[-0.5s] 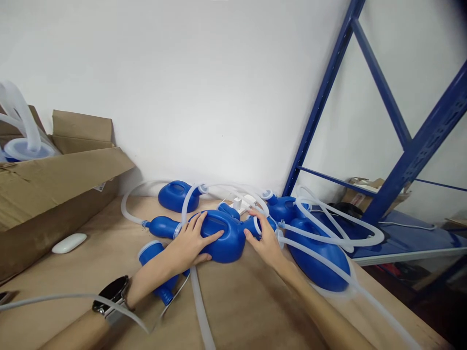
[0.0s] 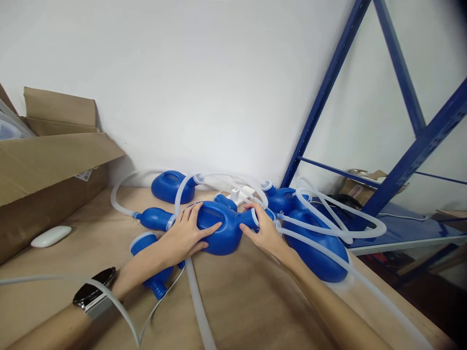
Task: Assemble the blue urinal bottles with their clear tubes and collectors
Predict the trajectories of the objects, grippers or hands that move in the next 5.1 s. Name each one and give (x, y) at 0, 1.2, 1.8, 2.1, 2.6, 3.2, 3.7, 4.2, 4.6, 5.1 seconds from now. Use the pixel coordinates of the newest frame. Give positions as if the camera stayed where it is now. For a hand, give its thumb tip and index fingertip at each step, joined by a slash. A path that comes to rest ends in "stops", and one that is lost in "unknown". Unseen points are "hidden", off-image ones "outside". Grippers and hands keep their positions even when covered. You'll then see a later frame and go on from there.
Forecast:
large blue urinal bottle: (220, 228) (221, 233) (219, 233) (219, 233) (220, 236) (221, 235) (219, 237) (215, 241) stops
clear tube with cap: (387, 302) (375, 298) (387, 286) (383, 280) (366, 277) (341, 280) (364, 299) (348, 290) (347, 293) (345, 285)
left hand: (202, 239)/(223, 223) (199, 244)/(219, 225) (201, 247)/(218, 224) (201, 251)/(218, 219) (201, 249)/(219, 221) (200, 249)/(220, 222) (219, 233)/(218, 209) (236, 220)/(236, 218) (237, 220)/(237, 219) (235, 219)/(234, 225)
right hand: (241, 223)/(243, 210) (271, 237)/(277, 221) (292, 230)/(274, 210) (288, 233)/(264, 209) (247, 240)/(252, 194) (243, 235)/(244, 201) (244, 241)/(247, 203) (240, 242)/(239, 224) (237, 238)/(239, 227) (237, 237)/(237, 227)

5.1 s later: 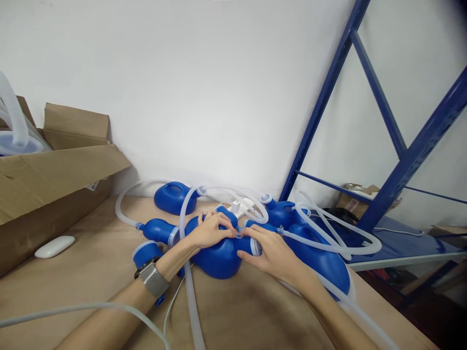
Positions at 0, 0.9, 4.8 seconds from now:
large blue urinal bottle: (217, 257) (220, 257) (221, 241)
clear tube with cap: (343, 297) (328, 290) hidden
left hand: (238, 232)/(237, 238) (238, 238)/(236, 233) (267, 287)/(262, 258)
right hand: (240, 250)/(239, 240) (270, 254)/(258, 265) unknown

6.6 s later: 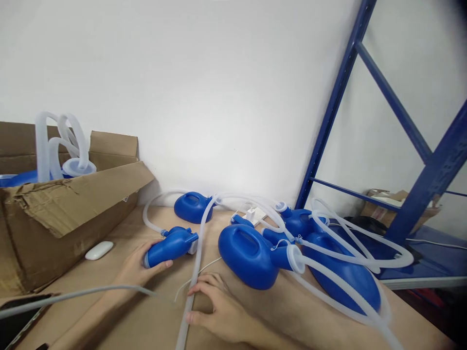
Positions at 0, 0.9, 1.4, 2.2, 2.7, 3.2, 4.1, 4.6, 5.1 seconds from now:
clear tube with cap: (191, 297) (189, 229) (214, 238) (222, 227) (238, 215) (239, 210) (241, 216) (242, 228) (280, 250)
small blue collector with handle: (169, 248) (157, 288) (143, 330) (150, 239) (155, 244) (140, 241) (155, 246) (160, 252) (164, 257)
right hand: (184, 325)/(184, 295) (220, 238)/(218, 233) (268, 192)/(259, 190) (248, 242)/(233, 226) (258, 225)/(245, 209) (261, 222)/(250, 206) (258, 225)/(248, 214) (244, 230)/(247, 225) (209, 250)/(214, 244)

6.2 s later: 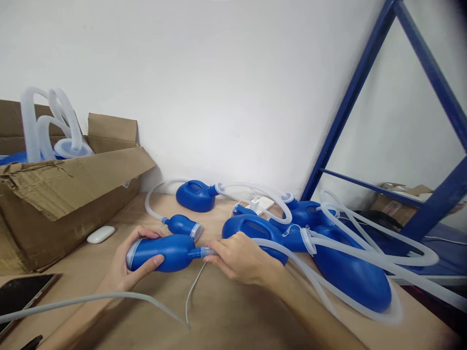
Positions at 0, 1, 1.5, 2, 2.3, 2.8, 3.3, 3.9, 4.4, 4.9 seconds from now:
clear tube with cap: (288, 253) (293, 255) (303, 260) (299, 254) (298, 252) (296, 250) (298, 255) (293, 252) (293, 257) (277, 246)
small blue collector with handle: (164, 254) (168, 256) (173, 274) (179, 259) (181, 260) (181, 264) (167, 247) (171, 261) (167, 263) (156, 235)
left hand: (164, 249)/(155, 239) (168, 253)/(161, 229) (167, 284)/(156, 245) (177, 251)/(163, 245) (182, 250)/(166, 248) (182, 247)/(169, 250) (165, 233)/(157, 233) (173, 262)/(158, 243) (172, 273)/(151, 244) (156, 229)/(145, 227)
right hand: (203, 256)/(212, 253) (201, 258)/(202, 264) (206, 302)/(220, 292) unknown

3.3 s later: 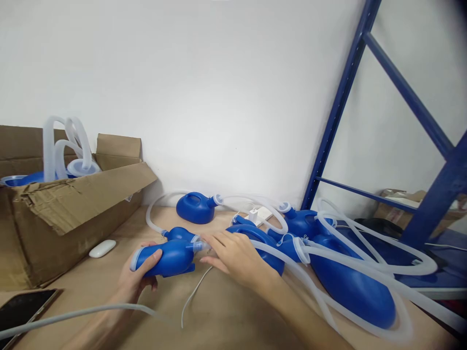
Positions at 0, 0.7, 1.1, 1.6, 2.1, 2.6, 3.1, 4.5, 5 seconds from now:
clear tube with cap: (292, 264) (285, 261) (286, 266) (272, 256) (271, 250) (270, 250) (272, 250) (269, 254) (269, 257)
small blue collector with handle: (166, 259) (169, 272) (164, 274) (156, 247) (163, 255) (165, 256) (166, 258) (156, 250) (154, 240)
left hand: (163, 245)/(156, 245) (170, 273)/(157, 255) (169, 285)/(150, 256) (156, 241)/(145, 240) (162, 247)/(153, 245) (165, 251)/(154, 248) (169, 255)/(155, 249) (155, 239)/(148, 244) unknown
right hand: (201, 259)/(205, 239) (197, 275)/(208, 261) (193, 285)/(206, 266) (203, 250)/(200, 254) (198, 243)/(191, 251) (199, 244)/(195, 244) (197, 249)/(202, 226) (199, 251)/(200, 236) (258, 263)/(253, 222)

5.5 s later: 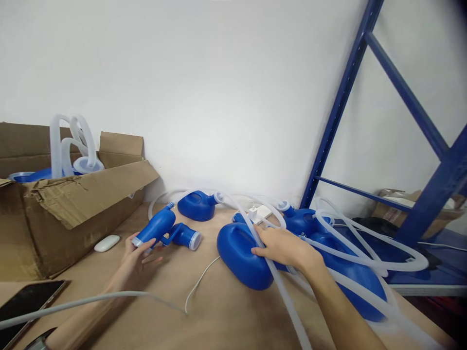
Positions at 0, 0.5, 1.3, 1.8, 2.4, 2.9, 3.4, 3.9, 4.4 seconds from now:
clear tube with cap: (266, 257) (298, 237) (329, 232) (384, 226) (459, 191) outside outside (454, 262) (452, 268)
small blue collector with handle: (155, 227) (155, 229) (133, 228) (139, 229) (205, 223) (253, 237) (260, 222) (263, 230) (261, 230)
left hand: (157, 239)/(143, 234) (154, 234)/(145, 236) (123, 233)/(131, 238) (130, 230)/(130, 238) (204, 231)/(192, 221) (254, 251)/(240, 226) (264, 231)/(250, 214) (266, 252)/(255, 223) (253, 239)/(246, 211)
right hand: (253, 249)/(251, 233) (272, 196)/(265, 188) (276, 200)/(281, 169) outside/(409, 261) outside/(436, 178) (363, 210)/(355, 224) (364, 222)/(339, 232) (379, 222)/(336, 238) (364, 221)/(347, 238)

